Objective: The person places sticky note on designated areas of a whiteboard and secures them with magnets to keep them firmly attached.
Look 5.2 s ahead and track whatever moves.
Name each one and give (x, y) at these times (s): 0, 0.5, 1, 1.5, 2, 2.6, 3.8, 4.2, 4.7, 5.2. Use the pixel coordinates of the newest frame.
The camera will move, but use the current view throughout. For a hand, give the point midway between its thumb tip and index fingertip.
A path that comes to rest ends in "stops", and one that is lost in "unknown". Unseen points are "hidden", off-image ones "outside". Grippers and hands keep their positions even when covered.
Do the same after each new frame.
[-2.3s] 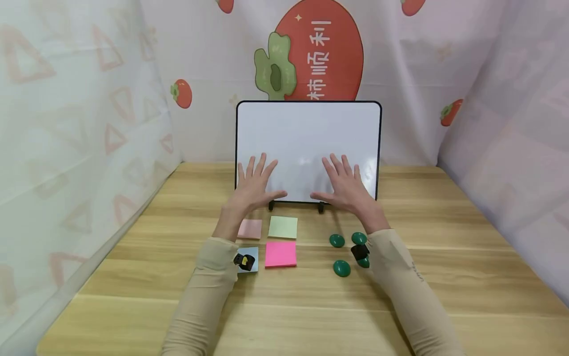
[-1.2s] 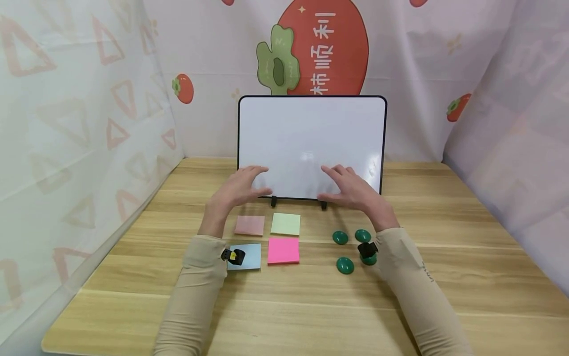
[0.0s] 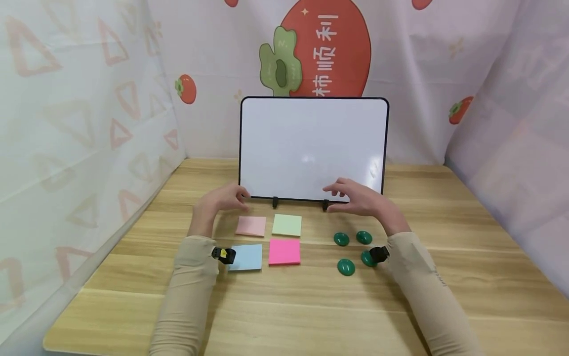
pale pink sticky note: (251, 226) (251, 226) (251, 226) (251, 226) (251, 226) (252, 225) (254, 220) (256, 216) (259, 209) (260, 201)
left hand: (248, 206) (239, 217) (239, 221) (238, 224) (237, 224) (237, 224) (237, 220) (241, 216) (245, 207) (247, 200)
right hand: (327, 201) (336, 213) (346, 223) (344, 231) (344, 233) (344, 238) (344, 239) (343, 236) stops

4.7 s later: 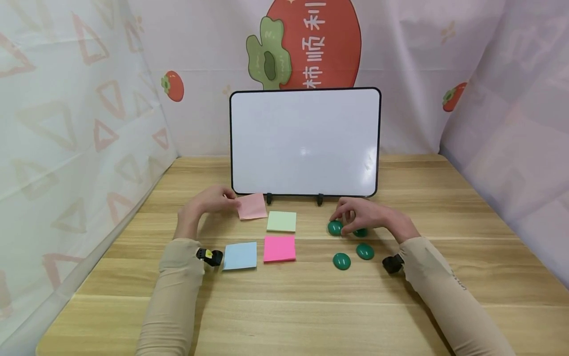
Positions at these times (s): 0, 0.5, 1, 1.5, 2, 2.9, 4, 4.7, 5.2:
pale pink sticky note: (252, 207) (252, 198) (255, 188) (254, 182) (254, 172) (257, 165) stops
round green magnet: (335, 227) (334, 225) (335, 225) (335, 225) (336, 226) (335, 224) (325, 209) (300, 185) (282, 172)
left hand: (238, 206) (239, 198) (242, 189) (240, 182) (241, 171) (244, 163) stops
right hand: (337, 230) (336, 228) (336, 227) (336, 227) (337, 228) (337, 227) (326, 211) (301, 187) (283, 174)

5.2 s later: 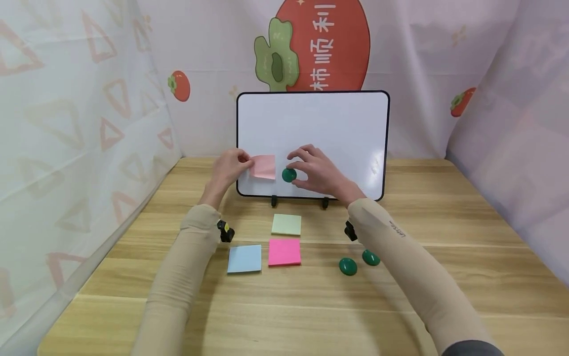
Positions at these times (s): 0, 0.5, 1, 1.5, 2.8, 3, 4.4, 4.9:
round green magnet: (289, 174) (274, 169) (268, 163) (263, 158) stops
right hand: (290, 176) (275, 171) (268, 164) (263, 157) (262, 156) (262, 156) (275, 164) (283, 174)

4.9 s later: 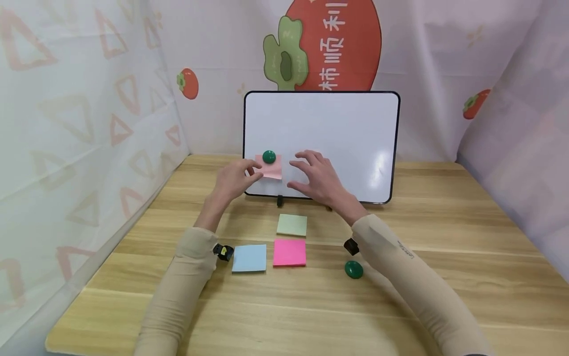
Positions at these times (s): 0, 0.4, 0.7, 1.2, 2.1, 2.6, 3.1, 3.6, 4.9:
light blue sticky note: (249, 258) (249, 258) (249, 258) (249, 258) (249, 258) (250, 258) (251, 246) (251, 246) (254, 238)
left hand: (262, 172) (264, 177) (268, 181) (261, 190) (251, 226) (252, 246) (247, 243) (246, 243) (241, 240)
right hand: (290, 174) (301, 179) (314, 184) (329, 198) (339, 237) (343, 259) (349, 266) (349, 267) (353, 271)

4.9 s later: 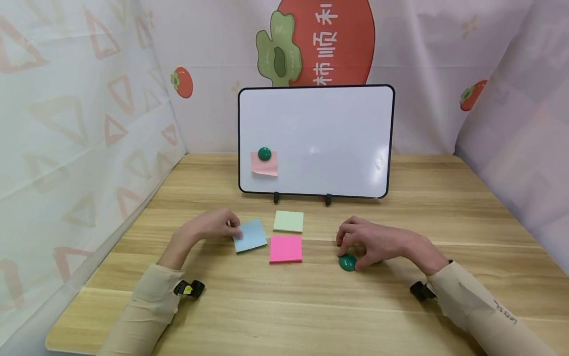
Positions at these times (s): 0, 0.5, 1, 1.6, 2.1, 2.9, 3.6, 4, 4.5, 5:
light blue sticky note: (250, 235) (255, 231) (260, 226) (265, 212) (276, 201) (293, 169) (296, 165) stops
round green magnet: (348, 262) (347, 261) (347, 260) (346, 260) (345, 259) (346, 259) (346, 258) (345, 256) (340, 249) (326, 214)
left hand: (236, 238) (242, 233) (245, 228) (253, 213) (261, 200) (281, 168) (284, 162) stops
right hand: (348, 267) (348, 266) (348, 265) (347, 265) (346, 264) (346, 263) (347, 261) (347, 260) (341, 251) (327, 219)

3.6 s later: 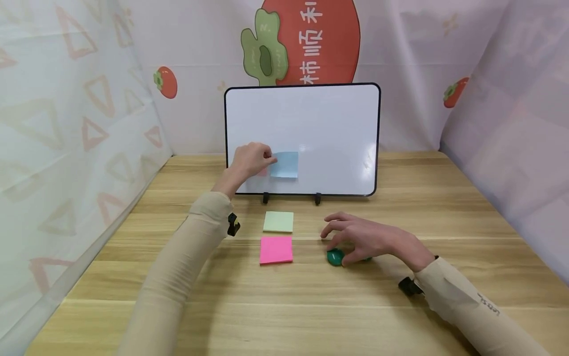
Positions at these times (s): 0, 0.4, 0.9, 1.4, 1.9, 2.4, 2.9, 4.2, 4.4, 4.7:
round green magnet: (335, 257) (335, 255) (329, 248) (315, 214) (303, 183) (292, 163) (285, 153) stops
right hand: (337, 260) (336, 259) (331, 250) (316, 219) (303, 186) (293, 166) (285, 154) (284, 153) (285, 155) (289, 160)

